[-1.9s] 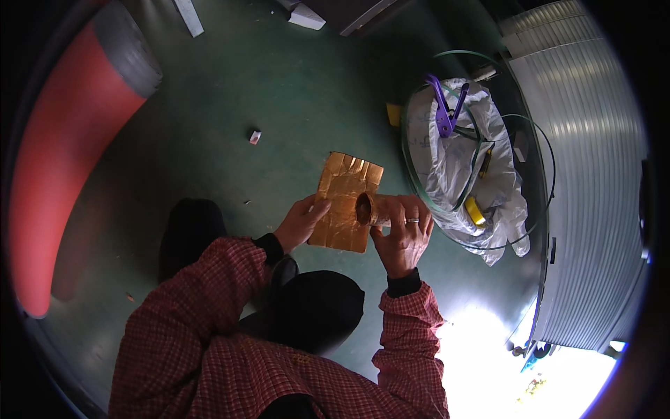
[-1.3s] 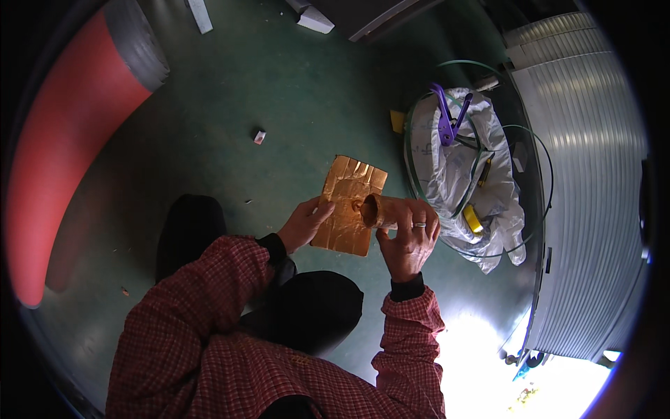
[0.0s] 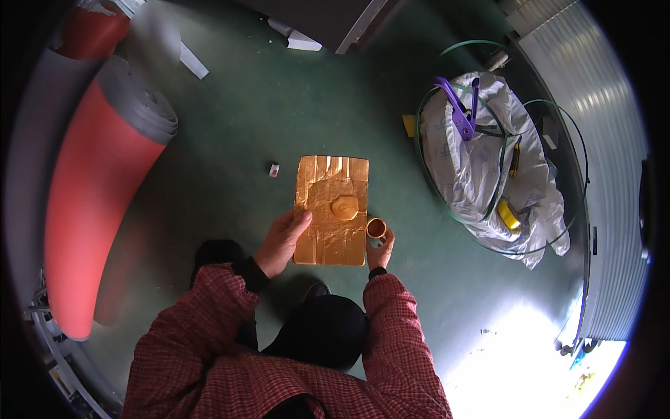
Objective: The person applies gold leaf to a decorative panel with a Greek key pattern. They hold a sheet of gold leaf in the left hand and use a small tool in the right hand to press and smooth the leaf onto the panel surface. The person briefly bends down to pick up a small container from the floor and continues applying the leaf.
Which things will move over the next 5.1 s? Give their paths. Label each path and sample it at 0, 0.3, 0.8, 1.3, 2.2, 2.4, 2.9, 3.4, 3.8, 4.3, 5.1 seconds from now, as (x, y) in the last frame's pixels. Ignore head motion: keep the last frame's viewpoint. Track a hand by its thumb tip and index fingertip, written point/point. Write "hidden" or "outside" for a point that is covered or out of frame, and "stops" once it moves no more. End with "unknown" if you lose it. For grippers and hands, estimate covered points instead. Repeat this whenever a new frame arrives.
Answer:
gold-coated cardboard sheet: (332, 211) (338, 231) (362, 364) hidden hidden hidden hidden hidden hidden hidden hidden
small gold paint container: (376, 230) hidden hidden hidden (284, 309) (284, 309) (284, 309) (284, 309) hidden hidden hidden
left hand: (305, 213)/(316, 213) (307, 233)/(322, 230) (275, 375)/(318, 355) unknown
right hand: (362, 239)/(384, 230) (350, 267)/(353, 251) (374, 354)/(345, 308) unknown

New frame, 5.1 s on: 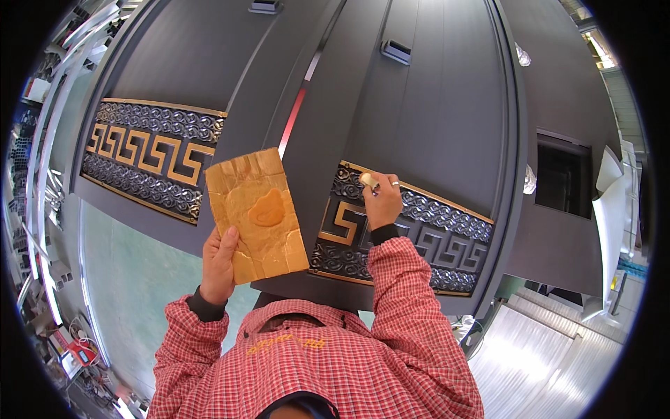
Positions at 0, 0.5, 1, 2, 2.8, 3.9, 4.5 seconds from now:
gold-coated cardboard sheet: (256, 216) (259, 214) (255, 214) hidden (252, 212) (289, 247) (369, 272)
small gold-tipped sponge applicator: (368, 180) (347, 189) (365, 192) (353, 175) (363, 192) (434, 252) (486, 291)
right hand: (363, 186)/(368, 177) (353, 195)/(355, 187) (363, 197)/(364, 189) (353, 181)/(356, 172) (361, 196)/(362, 189) (434, 258)/(441, 253) (483, 296)/(490, 291)

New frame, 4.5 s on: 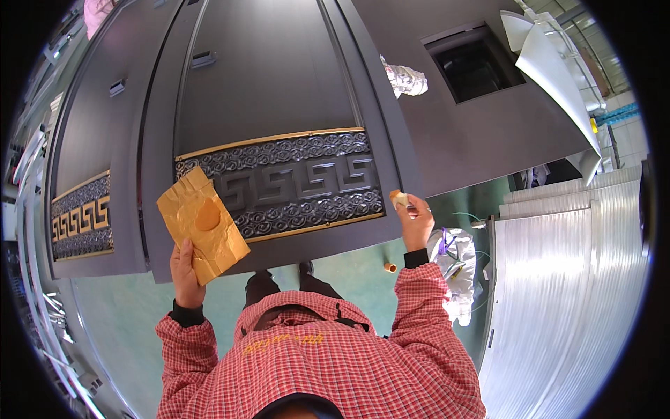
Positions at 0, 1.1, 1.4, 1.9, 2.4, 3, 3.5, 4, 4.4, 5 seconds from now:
gold-coated cardboard sheet: (203, 224) (241, 142) (246, 139) (245, 141) (252, 136) (248, 134) (248, 134) (263, 138) (270, 137) (273, 139)
small gold-tipped sponge applicator: (399, 198) (351, 154) (354, 152) (360, 154) (351, 158) (357, 148) (330, 157) (371, 217) (362, 210) (347, 213)
left hand: (184, 239)/(195, 229) (219, 146)/(229, 143) (224, 143)/(233, 140) (224, 146)/(233, 142) (228, 136)/(239, 137) (225, 133)/(236, 135) (226, 134)/(237, 133) (240, 134)/(251, 135) (249, 133)/(259, 133) (252, 136)/(261, 136)
right hand: (398, 205)/(405, 195) (353, 154)/(358, 153) (353, 154)/(359, 152) (358, 153)/(363, 158) (347, 156)/(354, 161) (354, 148)/(358, 152) (330, 160)/(337, 160) (368, 221)/(377, 218) (363, 211)/(369, 210) (354, 212)/(359, 217)

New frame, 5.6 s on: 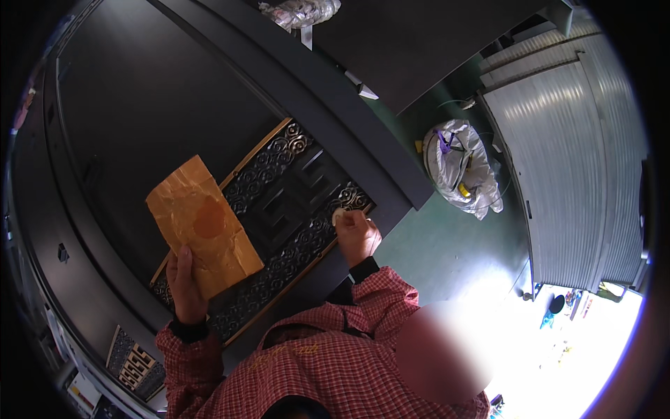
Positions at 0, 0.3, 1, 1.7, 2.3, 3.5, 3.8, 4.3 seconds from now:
gold-coated cardboard sheet: (204, 226) (202, 228) (159, 253) (189, 315) (240, 315) (273, 312) (287, 294) (274, 342)
small gold-tipped sponge applicator: (339, 217) (338, 221) (353, 203) (341, 193) (355, 171) (284, 299) (287, 211) (319, 157)
left hand: (181, 250)/(191, 232) (181, 251)/(189, 231) (144, 281)/(152, 263) (187, 334)/(186, 312) (239, 337)/(233, 315) (273, 336)/(265, 314) (286, 323)/(277, 301) (284, 365)/(273, 350)
right hand: (345, 211)/(353, 215) (342, 218)/(349, 217) (355, 208)/(361, 194) (345, 197)/(345, 183) (359, 178)/(355, 162) (296, 285)/(277, 303) (306, 197)/(285, 205) (326, 160)/(318, 148)

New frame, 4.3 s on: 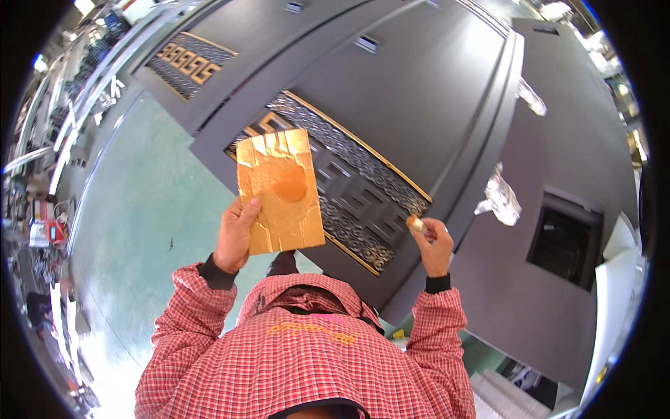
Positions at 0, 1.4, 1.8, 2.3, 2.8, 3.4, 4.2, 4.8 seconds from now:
gold-coated cardboard sheet: (280, 192) (183, 169) (189, 159) (195, 151) (202, 149) (221, 148) (203, 151) (201, 151)
small gold-tipped sponge applicator: (416, 224) (286, 149) (284, 149) (299, 131) (299, 134) (231, 123) (293, 122) (300, 129)
left hand: (254, 200)/(267, 191) (164, 180)/(175, 174) (170, 169)/(181, 163) (174, 161)/(186, 157) (182, 158)/(194, 154) (202, 157)/(215, 155) (185, 160)/(195, 156) (184, 160)/(195, 156)
right hand: (415, 230)/(421, 222) (294, 148)/(289, 143) (292, 146)/(286, 144) (302, 134)/(296, 133) (304, 134)/(299, 130) (241, 125)/(230, 116) (297, 123)/(292, 118) (303, 128)/(298, 125)

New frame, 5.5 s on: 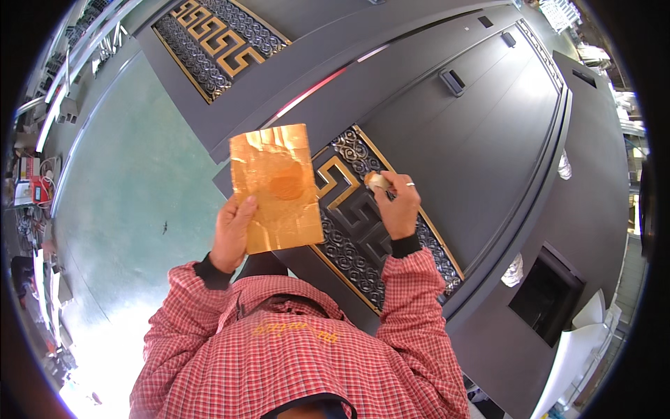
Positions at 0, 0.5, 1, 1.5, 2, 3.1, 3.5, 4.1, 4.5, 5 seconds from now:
gold-coated cardboard sheet: (276, 189) (299, 170) (278, 143) (283, 138) (284, 136) (296, 144) (300, 150) (321, 187) (309, 164) (306, 157)
small gold-tipped sponge applicator: (376, 181) (341, 196) (365, 192) (364, 194) (342, 212) (350, 229) (353, 235) (353, 218) (374, 233) (352, 241)
left hand: (249, 198)/(262, 188) (273, 165)/(291, 160) (252, 138)/(267, 136) (256, 130)/(273, 128) (258, 130)/(274, 128) (270, 134)/(286, 134) (275, 139)/(291, 140) (297, 174)/(313, 177) (284, 155)/(299, 154) (282, 147)/(297, 147)
right hand: (377, 187)/(382, 175) (349, 205)/(350, 190) (360, 195)/(369, 190) (360, 197)/(367, 194) (339, 219)/(345, 212) (349, 237)/(355, 231) (353, 243)/(359, 236) (352, 231)/(363, 216) (374, 240)/(382, 232) (355, 241)/(360, 237)

